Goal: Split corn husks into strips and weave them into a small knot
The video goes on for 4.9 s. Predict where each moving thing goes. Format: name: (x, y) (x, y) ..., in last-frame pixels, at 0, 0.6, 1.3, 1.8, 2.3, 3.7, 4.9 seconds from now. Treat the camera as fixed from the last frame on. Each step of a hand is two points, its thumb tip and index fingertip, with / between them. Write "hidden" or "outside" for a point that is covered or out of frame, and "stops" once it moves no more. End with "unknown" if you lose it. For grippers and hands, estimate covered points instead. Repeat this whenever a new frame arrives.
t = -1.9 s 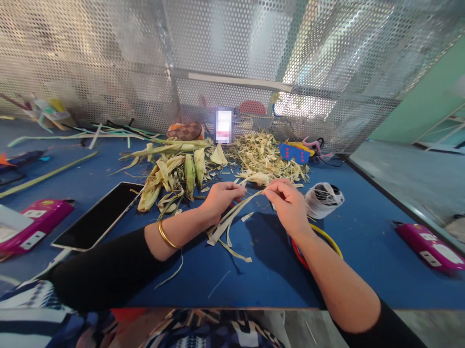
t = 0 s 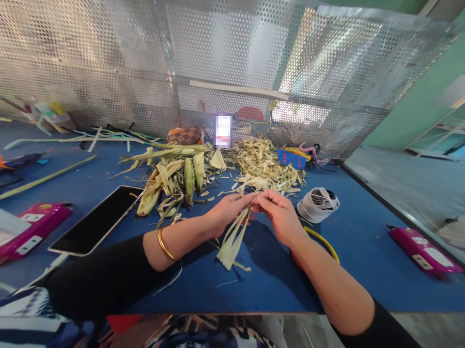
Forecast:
split corn husk strips: (238, 228) (230, 218) (231, 222) (225, 202) (224, 195) (228, 194) (223, 212)
red and yellow scissors: (302, 243) (302, 243) (302, 243) (299, 236) (300, 275) (263, 273) (289, 261)
left hand: (256, 194)/(255, 204) (258, 197)/(247, 202) (268, 206)/(253, 207) (259, 196)/(253, 194) (252, 190)/(249, 190) (247, 188)/(248, 187) (252, 189)/(244, 194)
right hand: (257, 199)/(257, 205) (257, 206)/(257, 211) (270, 233)/(265, 234) (312, 251)/(305, 228) (324, 286)/(281, 252) (280, 242)/(245, 250) (277, 241)/(270, 252)

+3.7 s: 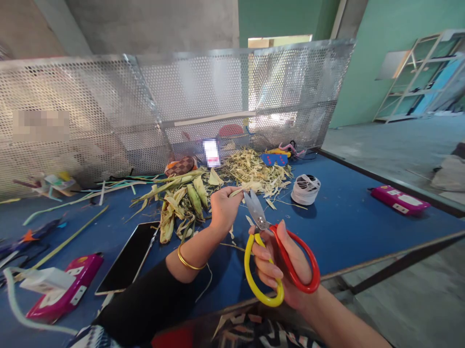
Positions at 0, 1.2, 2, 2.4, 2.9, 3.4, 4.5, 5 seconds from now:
split corn husk strips: (231, 201) (231, 217) (239, 221) (249, 178) (248, 183) (259, 183) (254, 188) (257, 190)
red and yellow scissors: (272, 246) (292, 236) (291, 217) stops
left hand: (244, 192)/(245, 191) (249, 191)/(244, 198) (254, 197)/(260, 201) (253, 191)/(253, 190) (253, 195)/(253, 203) (263, 199)/(263, 205) (252, 191)/(256, 202) (257, 198)/(262, 206)
right hand: (278, 221)/(254, 234) (277, 224)/(277, 235) (261, 191)/(253, 192) (256, 196)/(258, 197) (253, 197)/(256, 195) (254, 192)/(258, 196) (257, 190)/(258, 197) (257, 189)/(262, 197)

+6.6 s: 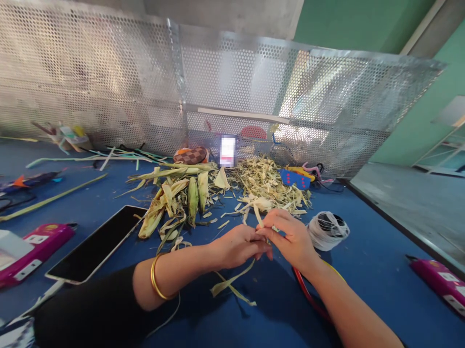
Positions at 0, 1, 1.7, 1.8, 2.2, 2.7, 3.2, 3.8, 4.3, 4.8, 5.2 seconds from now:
split corn husk strips: (258, 235) (253, 220) (257, 223) (256, 222) (255, 228) (251, 228) (247, 223) (261, 235) (248, 227) (236, 225) (242, 226)
left hand: (270, 247)/(272, 262) (260, 218)/(264, 228) (263, 222)/(265, 236) (266, 223)/(262, 238) (262, 221)/(260, 232) (257, 223)/(256, 230) (252, 214)/(255, 218) (269, 237)/(267, 245) (253, 220)/(256, 228) (244, 206)/(248, 210) (254, 215)/(259, 221)
right hand: (261, 227)/(260, 233) (269, 216)/(266, 220) (271, 221)/(259, 218) (270, 223)/(256, 219) (270, 224)/(260, 225) (267, 221)/(261, 218) (266, 219)/(263, 218) (262, 219)/(262, 231) (260, 237)/(256, 240) (249, 240)/(246, 242) (246, 240)/(238, 240)

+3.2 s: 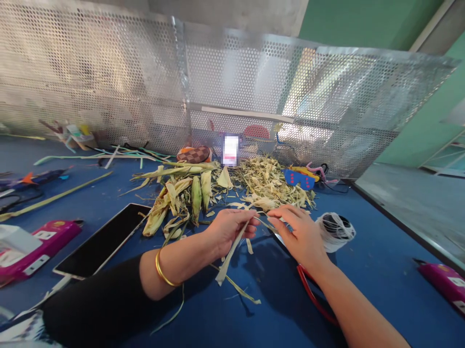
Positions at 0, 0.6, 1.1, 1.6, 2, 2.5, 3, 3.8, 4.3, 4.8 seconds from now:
split corn husk strips: (250, 222) (264, 235) (251, 227) (239, 225) (246, 226) (254, 222) (263, 222) (268, 223) stops
left hand: (255, 213)/(259, 217) (272, 237)/(271, 245) (256, 220)/(260, 228) (247, 206)/(252, 210) (258, 215)/(263, 221) (261, 210)/(263, 224) (262, 213)/(266, 224) (270, 222)/(268, 234) (279, 229)/(270, 245) (272, 227)/(263, 232)
right hand: (269, 219)/(266, 217) (266, 219)/(266, 231) (264, 237)/(259, 240) (253, 240)/(249, 242) (250, 240)/(242, 239) (266, 228)/(261, 227) (261, 218)/(265, 229) (273, 219)/(271, 228) (265, 220)/(270, 234) (265, 218)/(270, 232)

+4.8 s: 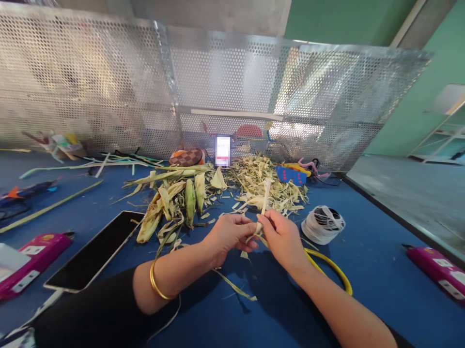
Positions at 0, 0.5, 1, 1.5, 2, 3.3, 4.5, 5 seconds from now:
split corn husk strips: (260, 223) (261, 222) (254, 220) (255, 219) (255, 215) (260, 224) (262, 242) (268, 250)
left hand: (265, 224)/(257, 231) (270, 235)/(265, 233) (257, 218)/(255, 219) (256, 222)/(251, 222) (256, 216)/(251, 218) (260, 228)/(258, 226) (262, 246)/(263, 247) (270, 257)/(269, 257)
right hand: (258, 217)/(264, 230) (261, 215)/(264, 227) (269, 224)/(259, 223) (281, 210)/(276, 214) (264, 218)/(267, 231) (263, 223)/(262, 218) (258, 227)/(263, 236) (276, 203)/(277, 214)

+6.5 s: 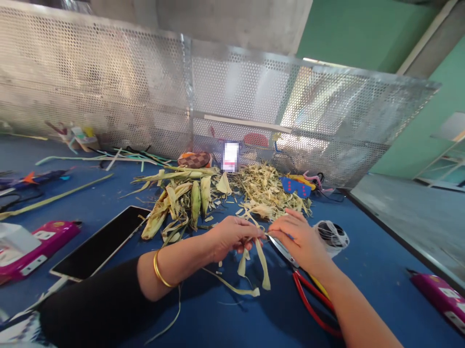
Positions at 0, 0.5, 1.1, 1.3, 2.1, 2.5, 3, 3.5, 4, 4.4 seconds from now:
split corn husk strips: (259, 238) (260, 238) (250, 234) (251, 234) (250, 231) (257, 228) (261, 231) (258, 242) (262, 261) (262, 263)
left hand: (268, 234)/(265, 241) (266, 234)/(263, 240) (263, 224)/(257, 230) (262, 224)/(258, 229) (258, 218)/(256, 226) (265, 222)/(258, 228) (269, 227)/(263, 233) (273, 244)/(263, 248) (278, 262)/(274, 270) (275, 265)/(273, 271)
right hand: (272, 230)/(271, 235) (272, 228)/(270, 234) (256, 247)/(246, 240) (256, 251)/(247, 246) (254, 259)/(241, 248) (262, 232)/(264, 242) (268, 224)/(265, 236) (268, 227)/(272, 240) (261, 230)/(260, 238) (257, 236)/(261, 243)

